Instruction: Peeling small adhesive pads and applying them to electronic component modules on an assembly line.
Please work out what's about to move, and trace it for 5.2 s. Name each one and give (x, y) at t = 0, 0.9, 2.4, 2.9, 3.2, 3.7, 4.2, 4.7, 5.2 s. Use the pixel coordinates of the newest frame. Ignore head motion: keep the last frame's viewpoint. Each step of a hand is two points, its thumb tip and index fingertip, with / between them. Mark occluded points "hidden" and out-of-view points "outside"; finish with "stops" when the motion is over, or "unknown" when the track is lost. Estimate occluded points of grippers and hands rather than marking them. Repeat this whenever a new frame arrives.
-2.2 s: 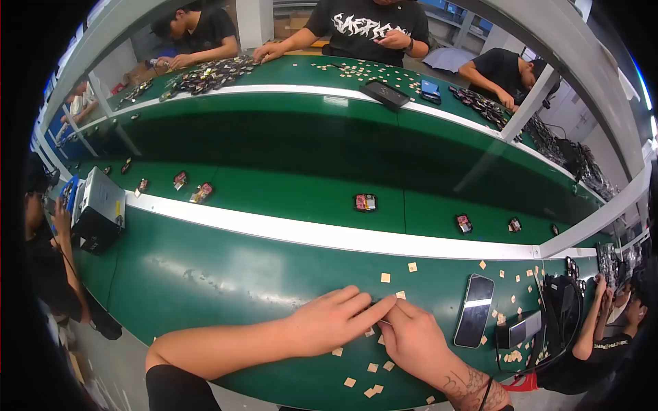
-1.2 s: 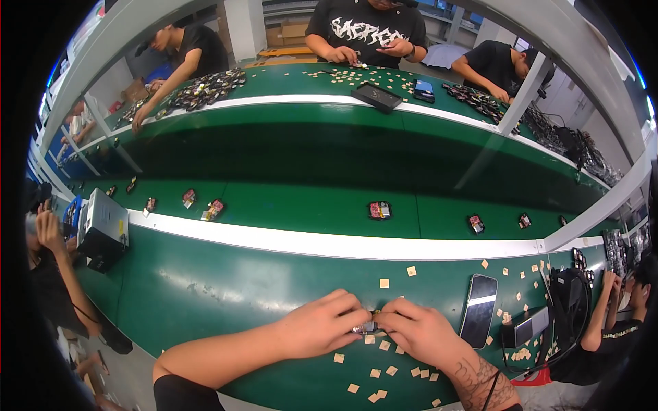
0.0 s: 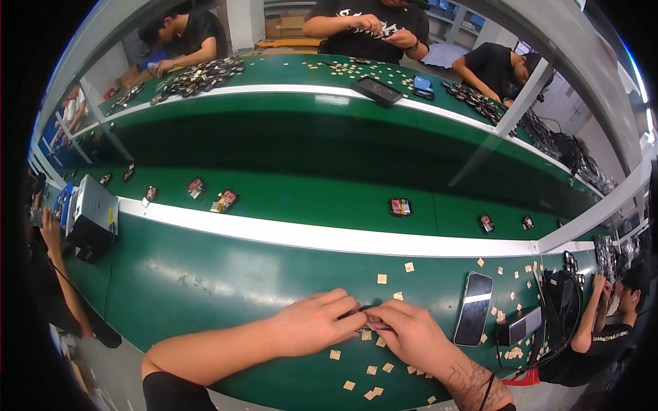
small black electronic module: (364, 320) (359, 322) (337, 208) (367, 205) stops
small black electronic module: (225, 200) (225, 200) (225, 200) (259, 248) (279, 273) (327, 324) (365, 328) (373, 321) (376, 320)
black tweezers: (382, 326) (386, 327) (404, 305) hidden hidden hidden (377, 319) (382, 321) (386, 323)
tan square adhesive pad backing: hidden (368, 323) (394, 295) (376, 293) hidden hidden hidden hidden hidden
left hand: (351, 334)/(357, 320) (356, 336)/(360, 319) (319, 208)/(318, 196) (284, 222)/(298, 195) (307, 246)/(322, 237) (302, 335)/(317, 292) (345, 331)/(368, 290) (361, 332)/(387, 294) (360, 331)/(382, 304)
right hand: (374, 328)/(369, 314) (370, 327)/(369, 316) (392, 304)/(395, 301) (396, 298)/(391, 297) (396, 300)/(394, 302) (390, 303)/(381, 294) (381, 324)/(380, 317) (396, 332)/(391, 318) (394, 332)/(388, 318)

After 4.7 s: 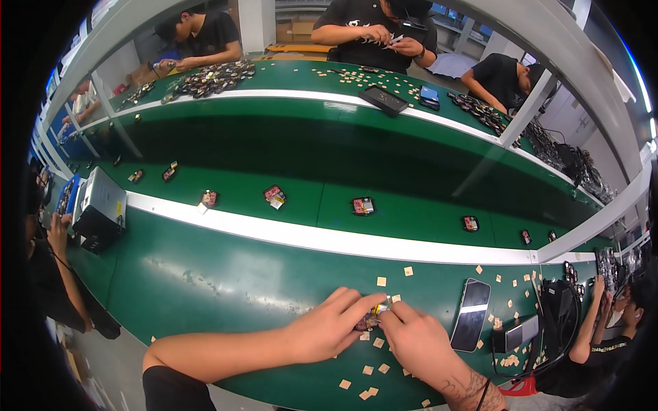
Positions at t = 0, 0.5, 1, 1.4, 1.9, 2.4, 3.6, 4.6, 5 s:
small black electronic module: (370, 319) (373, 318) (365, 319) (363, 318) (361, 318) (361, 323) (411, 226) (415, 206) (415, 206)
small black electronic module: (275, 196) (275, 196) (275, 196) (275, 196) (275, 196) (275, 196) (275, 196) (383, 317) (375, 315)
black tweezers: (379, 322) (384, 325) (393, 322) (401, 319) (385, 328) (391, 331) (423, 293) (385, 321) (387, 323)
tan square adhesive pad backing: hidden hidden hidden (385, 319) (373, 330) (376, 331) (414, 274) hidden hidden
left hand: (359, 333)/(385, 295) (358, 331)/(380, 305) (356, 333)/(371, 306) (351, 337)/(365, 325) (346, 337)/(361, 324) (354, 336)/(365, 318) (378, 220)/(378, 210) (362, 324)/(380, 288) (364, 327)/(383, 296)
right hand: (393, 334)/(389, 320) (391, 334)/(385, 320) (383, 332)/(379, 319) (383, 326)/(380, 315) (381, 330)/(374, 317) (376, 331)/(371, 319) (412, 287)/(414, 277) (378, 323)/(376, 312) (379, 322)/(379, 315)

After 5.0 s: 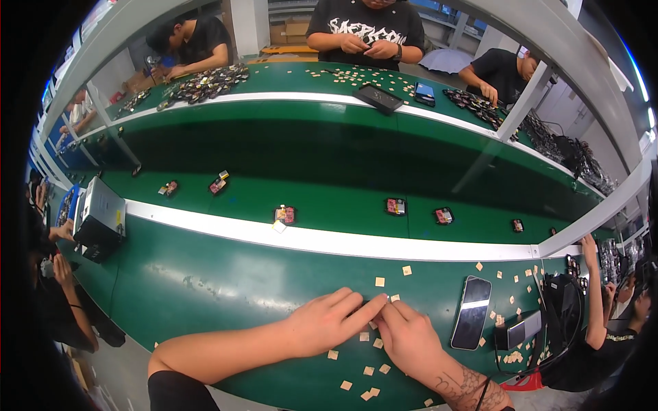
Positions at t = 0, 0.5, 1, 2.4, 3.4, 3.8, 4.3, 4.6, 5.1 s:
small black electronic module: (375, 318) (363, 314) (367, 316) (363, 323) (399, 210) (410, 209) stops
small black electronic module: (285, 216) (285, 216) (285, 216) (285, 216) (349, 225) (362, 227) (361, 330) (358, 313) (361, 309)
black tweezers: (387, 323) (390, 325) (400, 316) (389, 323) (422, 293) (420, 292) (413, 302) (391, 324) hidden
tan square adhesive pad backing: hidden (381, 327) (382, 317) (379, 316) (405, 272) (406, 274) (381, 285) hidden hidden
left hand: (364, 328)/(381, 296) (357, 329)/(368, 291) (353, 333)/(363, 323) (358, 332)/(362, 313) (379, 206)/(378, 191) (360, 229)/(371, 204) (364, 319)/(375, 290) (353, 322)/(372, 287) (356, 323)/(379, 298)
right hand: (379, 322)/(379, 316) (387, 323)/(381, 311) (387, 322)/(380, 309) (372, 318)/(373, 307) (411, 288)/(408, 286) (411, 288)/(407, 280) (401, 300)/(395, 291) (380, 323)/(378, 315) (383, 324)/(380, 319)

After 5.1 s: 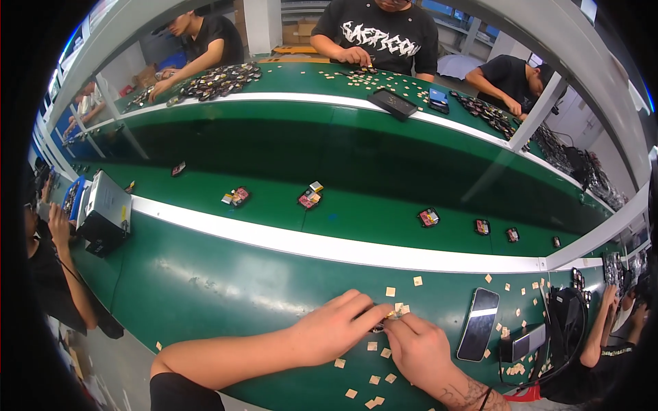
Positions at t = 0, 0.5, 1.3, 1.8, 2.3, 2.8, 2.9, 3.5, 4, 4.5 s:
black tweezers: hidden hidden (402, 322) (410, 324) (405, 328) (397, 334) stops
left hand: (364, 332)/(389, 308) (365, 335)/(388, 309) (369, 341)/(383, 319) (361, 340)/(377, 329) (365, 340)/(373, 324) (367, 341)/(374, 324) (367, 340)/(374, 324) (367, 341)/(374, 322) (365, 340)/(374, 323) (372, 343)/(384, 331)
right hand: (391, 334)/(389, 328) (391, 335)/(389, 329) (388, 324)/(388, 310) (397, 329)/(391, 318) (392, 330)/(390, 319) (383, 334)/(383, 322) stops

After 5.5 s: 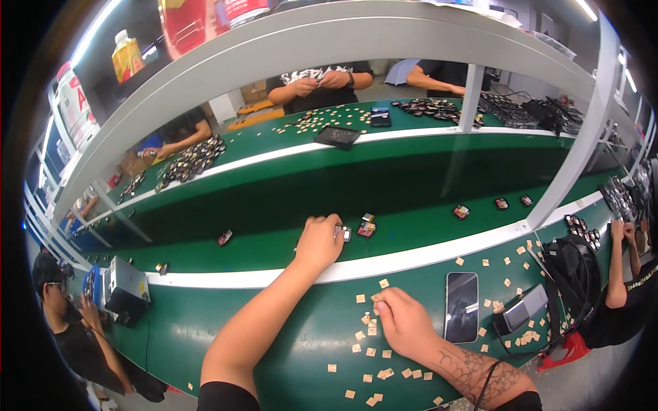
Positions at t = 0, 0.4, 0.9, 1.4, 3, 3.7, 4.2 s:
small black electronic module: (366, 227) (375, 224) (365, 328) (379, 332) (355, 334) (357, 337) (350, 330)
tan square adhesive pad backing: hidden hidden hidden hidden (366, 334) (369, 335) (376, 321)
left hand: (342, 235)/(339, 228) (379, 236)/(374, 216) (358, 341)/(363, 308) (361, 343)/(367, 315) (355, 349)/(358, 338) (357, 348)/(355, 333) (355, 334)/(355, 319)
right hand: (380, 308)/(378, 304) (376, 307)/(373, 301) (379, 331)/(372, 325) (381, 335)/(378, 328) (370, 339)/(364, 328) (371, 336)/(365, 329) (363, 331)/(360, 321)

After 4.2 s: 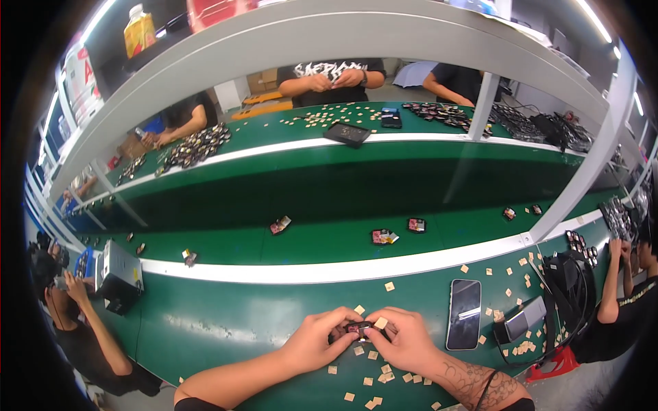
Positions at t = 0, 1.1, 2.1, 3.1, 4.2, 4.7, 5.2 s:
small black electronic module: (355, 331) (373, 226) stops
small black electronic module: (383, 237) (394, 252) (357, 327) (363, 335) (359, 335) stops
left hand: (358, 335)/(359, 319) (388, 265)/(392, 247) (353, 339)/(356, 315) (355, 345)/(359, 322) (354, 349)/(360, 322) stops
right hand: (366, 332)/(364, 322) (390, 305)/(383, 302) (369, 348)/(367, 341) (372, 338)/(364, 327) (370, 344)/(364, 331) (371, 346)/(353, 328) (369, 343)/(358, 325)

